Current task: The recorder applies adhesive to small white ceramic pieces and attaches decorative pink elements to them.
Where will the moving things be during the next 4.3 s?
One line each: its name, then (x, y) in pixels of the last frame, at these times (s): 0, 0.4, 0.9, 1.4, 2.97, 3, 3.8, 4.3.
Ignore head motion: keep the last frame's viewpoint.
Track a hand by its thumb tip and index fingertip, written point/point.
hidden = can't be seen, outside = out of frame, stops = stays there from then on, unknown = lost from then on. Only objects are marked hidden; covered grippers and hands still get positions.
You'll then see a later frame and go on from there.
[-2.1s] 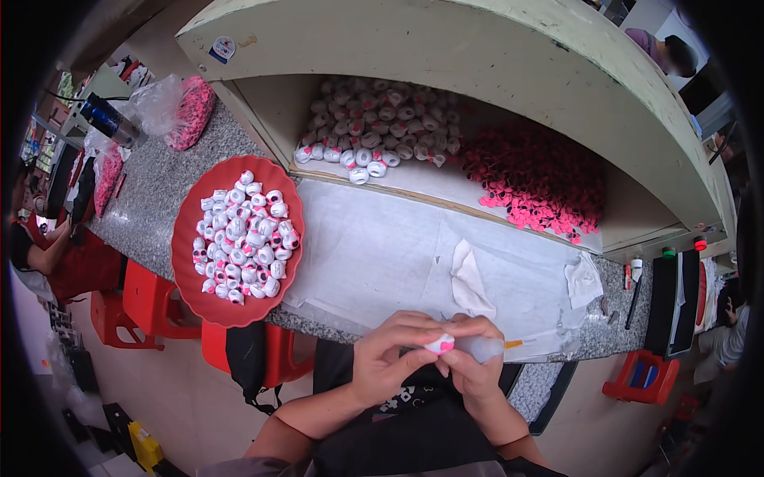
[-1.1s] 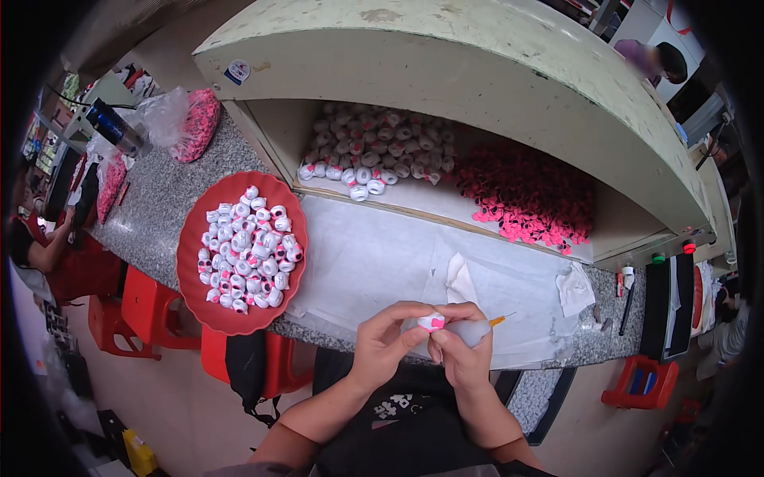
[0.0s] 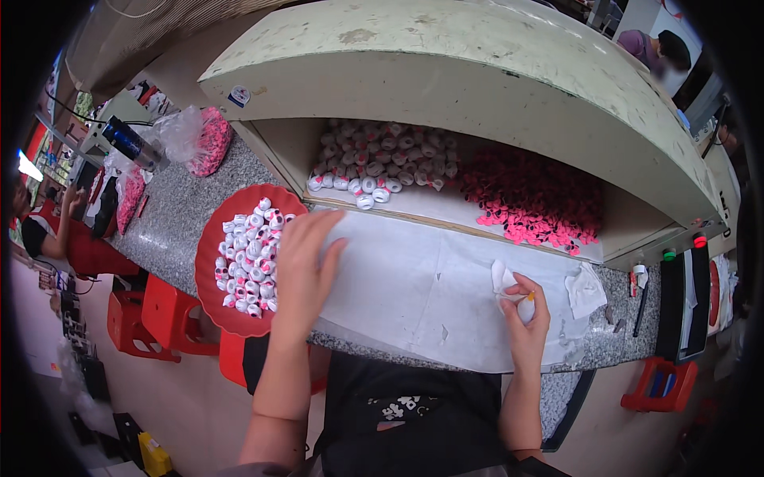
translucent glue bottle with orange nozzle: (525, 309) (510, 333) (507, 332) (495, 383) (480, 390) (480, 391) (485, 384) (509, 236)
small white ceramic piece: hidden hidden (433, 274) (426, 328) (432, 334) (432, 334) (432, 331) (402, 310)
left hand: (340, 240)/(339, 214) (433, 179)/(433, 171) (433, 283)/(439, 260) (421, 341)/(422, 309) (429, 349)/(427, 318) (429, 350)/(427, 319) (431, 346)/(429, 318) (402, 326)/(393, 297)
right hand: (503, 306)/(513, 280) (489, 335)/(510, 298) (502, 342)/(509, 321) (465, 400)/(514, 374) (446, 405)/(494, 387) (445, 405)/(493, 386) (453, 396)/(499, 378) (499, 235)/(506, 223)

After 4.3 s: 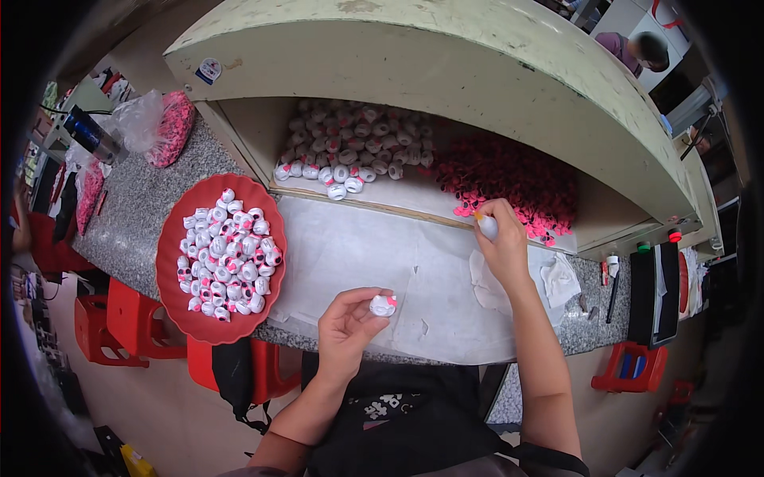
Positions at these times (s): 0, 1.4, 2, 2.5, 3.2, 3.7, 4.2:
translucent glue bottle with orange nozzle: (487, 227) (468, 299) (473, 332) (461, 329) (453, 337) (451, 342) (456, 344)
small white ceramic piece: (383, 305) (410, 313) (406, 317) (412, 321) (415, 338) (414, 343) (419, 348)
small pink and black decoration: hidden (425, 293) (426, 335) (413, 327) (422, 340) (420, 346) (424, 350)
left hand: (384, 322)/(374, 292) (410, 330)/(402, 298) (405, 332)/(397, 307) (406, 335)/(405, 318) (406, 349)/(407, 330) (405, 351)/(409, 335) (410, 356)/(414, 339)
right hand: (477, 226)/(484, 214) (435, 300)/(434, 277) (437, 336)/(443, 329) (424, 331)/(430, 325) (417, 350)/(420, 326) (415, 354)/(421, 335) (418, 357)/(427, 338)

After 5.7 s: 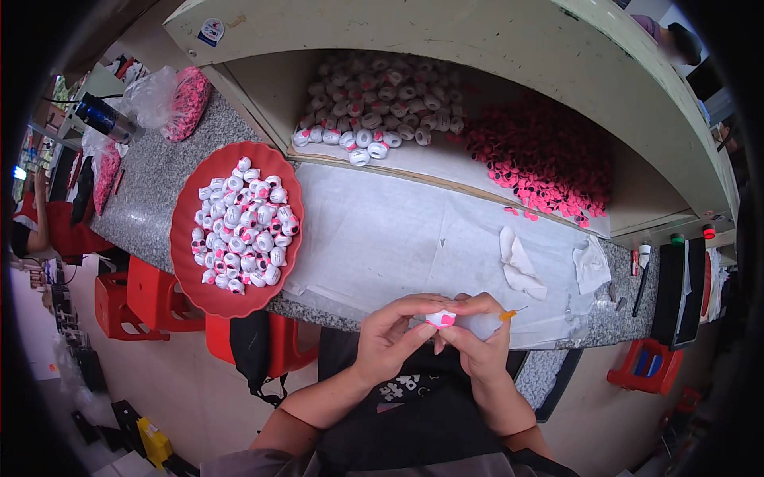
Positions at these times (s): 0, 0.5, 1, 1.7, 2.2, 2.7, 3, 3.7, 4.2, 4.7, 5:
translucent glue bottle with orange nozzle: (481, 324) (481, 324) (484, 318) (492, 309) (504, 310) (528, 307) (541, 339) (493, 369) (493, 371) (485, 367) (497, 368)
small white ceramic piece: (441, 318) (441, 318) (447, 317) (292, 235) hidden hidden hidden hidden hidden hidden hidden
small white ceramic piece: hidden hidden hidden hidden hidden (439, 226) (436, 296) (435, 302) (433, 305) (433, 303) (449, 306)
left hand: (430, 329)/(437, 308) (430, 328)/(440, 308) (436, 328)/(446, 305) (304, 258)/(288, 234) (428, 134)/(433, 120) (438, 236)/(447, 216) (429, 309)/(434, 281) (429, 320)/(434, 284) (428, 320)/(433, 285) (428, 320)/(431, 285) (445, 323)/(452, 295)
right hand: (445, 327)/(451, 311) (445, 327)/(452, 311) (448, 328)/(455, 305) (452, 317)/(460, 271) (492, 323)/(500, 298) (520, 320)/(531, 288) (527, 354)/(558, 327) (458, 385)/(507, 365) (457, 384)/(506, 368) (450, 385)/(500, 369) (466, 381)/(510, 364)

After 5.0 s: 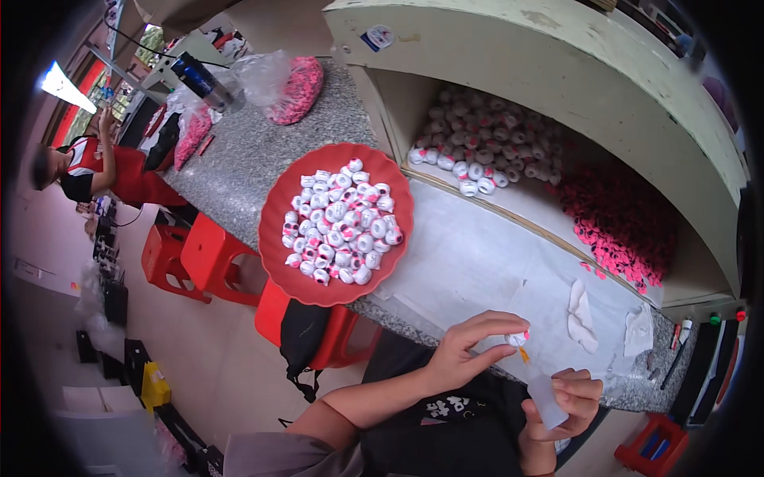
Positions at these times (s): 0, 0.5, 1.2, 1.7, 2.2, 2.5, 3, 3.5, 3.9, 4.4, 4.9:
translucent glue bottle with orange nozzle: (546, 398) (536, 396) (566, 208) (577, 323) (548, 358) (549, 354) (536, 362) stops
small white ceramic piece: (517, 337) (505, 333) (475, 296) (488, 305) (507, 330) (509, 334) (509, 341) (513, 352) (512, 352) (509, 352) (507, 347)
small pink and black decoration: hidden hidden hidden (537, 308) (506, 346) (508, 343) (514, 348) (518, 356) (516, 358) (513, 356) (512, 351)
left hand: (509, 352)/(522, 328) (495, 345)/(509, 326) (473, 313)/(473, 281) (482, 322)/(485, 291) (493, 341)/(507, 322) (498, 345)/(511, 327) (498, 352)/(508, 329) (503, 356)/(509, 343) (503, 359)/(510, 344) (498, 359)/(503, 344) (493, 357)/(502, 336)
right hand: (516, 406)/(557, 396) (506, 401)/(548, 395) (561, 213)/(574, 207) (540, 309)/(546, 303) (515, 348)/(519, 344) (518, 346)/(523, 342) (507, 356)/(531, 330) (507, 364)/(517, 344) (506, 365)/(517, 346) (504, 365)/(514, 345) (506, 360)/(512, 336)

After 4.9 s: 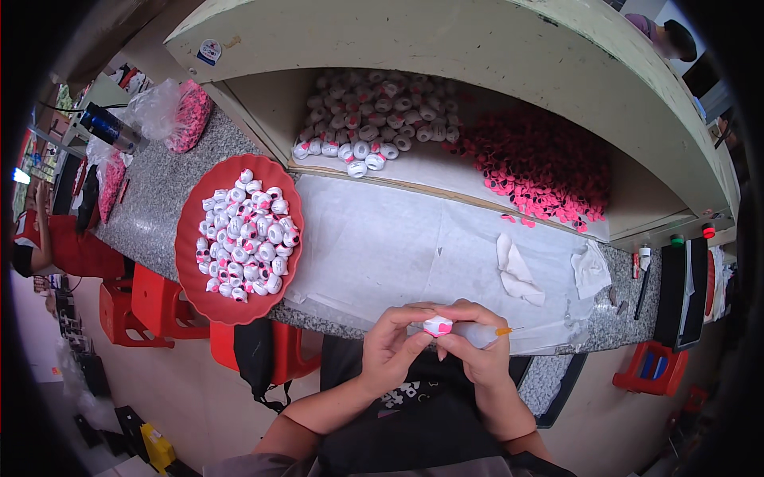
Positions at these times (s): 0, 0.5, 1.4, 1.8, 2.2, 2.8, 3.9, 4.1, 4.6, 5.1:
translucent glue bottle with orange nozzle: (479, 334) (479, 333) (473, 326) (476, 330) (471, 328) (458, 335) (511, 312) (508, 313) (508, 360) (479, 377)
small white ceramic piece: (437, 326) (439, 323) (433, 315) (435, 323) (431, 322) (371, 307) hidden hidden hidden hidden
small white ceramic piece: hidden hidden hidden hidden hidden hidden hidden (426, 238) (422, 305) (428, 312)
small pink and black decoration: (444, 329) (446, 327) (440, 319) (441, 326) (436, 326) (378, 309) hidden hidden hidden hidden
left hand: (425, 339)/(428, 316) (428, 335)/(428, 315) (423, 329)/(427, 305) (422, 332)/(427, 312) (418, 332)/(422, 311) (357, 316)/(350, 298) (455, 151)/(458, 130) (416, 247)/(420, 227) (414, 321)/(414, 285) (421, 330)/(423, 294)
right hand: (441, 339)/(439, 314) (441, 336)/(441, 314) (432, 333)/(435, 302) (435, 337)/(438, 311) (431, 335)/(434, 310) (422, 343)/(425, 295) (496, 324)/(509, 285) (496, 327)/(501, 302) (484, 374)/(524, 350) (447, 393)/(493, 376)

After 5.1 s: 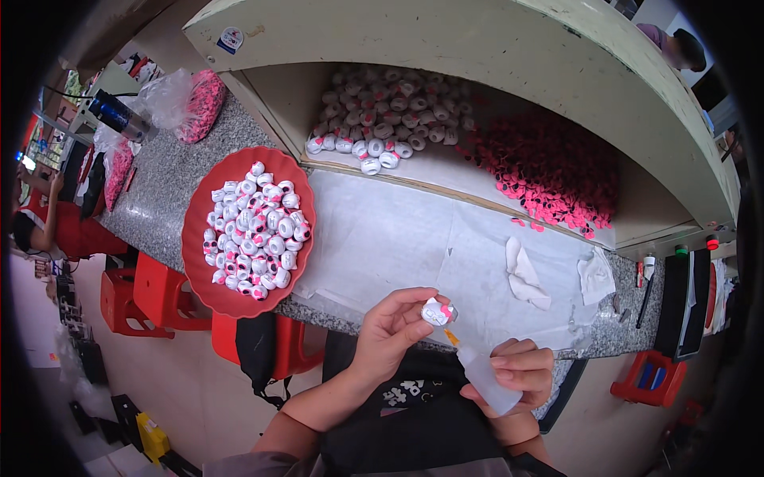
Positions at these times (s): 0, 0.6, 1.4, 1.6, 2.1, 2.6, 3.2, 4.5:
translucent glue bottle with orange nozzle: (486, 377) (488, 379) (489, 379) (486, 380) (521, 340) (482, 162) (491, 320) (480, 324)
small white ceramic piece: (437, 311) (438, 313) (438, 316) (442, 316) (419, 295) (396, 287) (424, 299) (442, 318)
right hand: (452, 392)/(500, 376) (453, 392)/(500, 378) (455, 390)/(500, 378) (451, 393)/(498, 378) (494, 342)/(532, 324) (481, 164)/(484, 150) (452, 321)/(458, 314) (441, 330)/(450, 310)

